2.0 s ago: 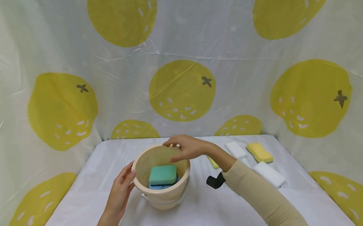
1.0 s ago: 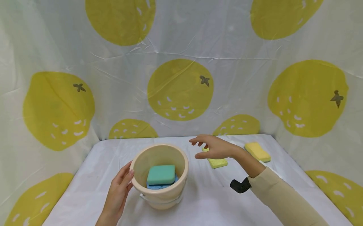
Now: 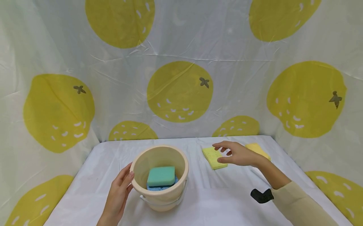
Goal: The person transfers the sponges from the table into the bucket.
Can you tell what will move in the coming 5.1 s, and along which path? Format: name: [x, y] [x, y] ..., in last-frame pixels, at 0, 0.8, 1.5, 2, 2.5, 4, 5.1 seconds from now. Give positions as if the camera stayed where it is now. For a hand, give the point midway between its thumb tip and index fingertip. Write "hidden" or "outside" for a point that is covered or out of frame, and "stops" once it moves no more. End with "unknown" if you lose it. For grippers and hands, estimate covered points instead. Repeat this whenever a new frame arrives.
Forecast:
white rectangular sponge: [266, 174] [266, 174] [266, 174] [267, 172] [265, 174] [253, 160] [226, 150]
right hand: [219, 154] [240, 160] [259, 168] [269, 172] [270, 175] [259, 163] [229, 151]

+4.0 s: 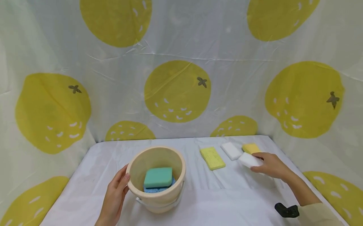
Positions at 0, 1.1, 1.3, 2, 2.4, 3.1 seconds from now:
white rectangular sponge: [251, 161] [224, 151] [213, 149] [193, 148] [181, 150] [157, 157]
right hand: [256, 163] [227, 151] [217, 149] [196, 149] [185, 150] [162, 158]

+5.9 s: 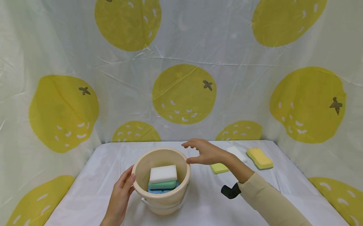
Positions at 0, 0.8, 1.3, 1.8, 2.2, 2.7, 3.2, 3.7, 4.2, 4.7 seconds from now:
right hand: [187, 154] [206, 152] [224, 147] [238, 142] [246, 143] [252, 147] [259, 151] [262, 153] [263, 157] [265, 158]

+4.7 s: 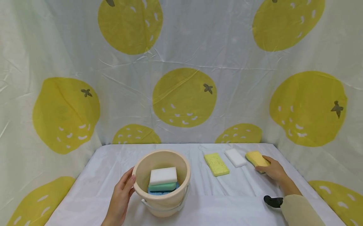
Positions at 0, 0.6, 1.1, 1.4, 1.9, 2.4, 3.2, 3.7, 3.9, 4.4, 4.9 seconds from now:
yellow sponge with green scouring pad: [259, 161] [259, 159] [256, 156] [252, 153] [246, 151] [241, 150] [228, 147] [217, 145] [212, 145] [198, 145] [179, 148]
right hand: [265, 162] [266, 159] [262, 156] [257, 154] [252, 152] [246, 150] [233, 147] [222, 146] [217, 146] [203, 147] [183, 149]

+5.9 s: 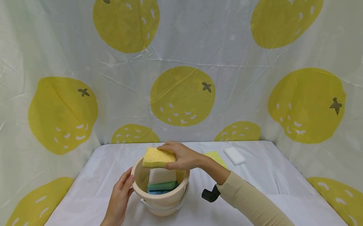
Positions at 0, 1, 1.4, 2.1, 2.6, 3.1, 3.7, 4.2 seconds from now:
yellow sponge with green scouring pad: [159, 158] [160, 173] stops
right hand: [164, 158] [170, 154] [178, 152] [188, 151] [198, 149] [208, 148] [223, 146] [230, 149]

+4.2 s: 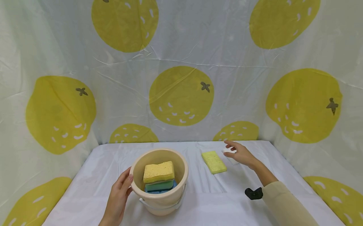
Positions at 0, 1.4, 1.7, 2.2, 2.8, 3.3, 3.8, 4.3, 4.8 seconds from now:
white rectangular sponge: [231, 153] [233, 155] [233, 155] [233, 154] [230, 151] [223, 148] [214, 146] [206, 146] [195, 146]
right hand: [228, 148] [238, 157] [239, 157] [240, 156] [236, 153] [228, 150] [221, 148] [212, 148] [202, 149]

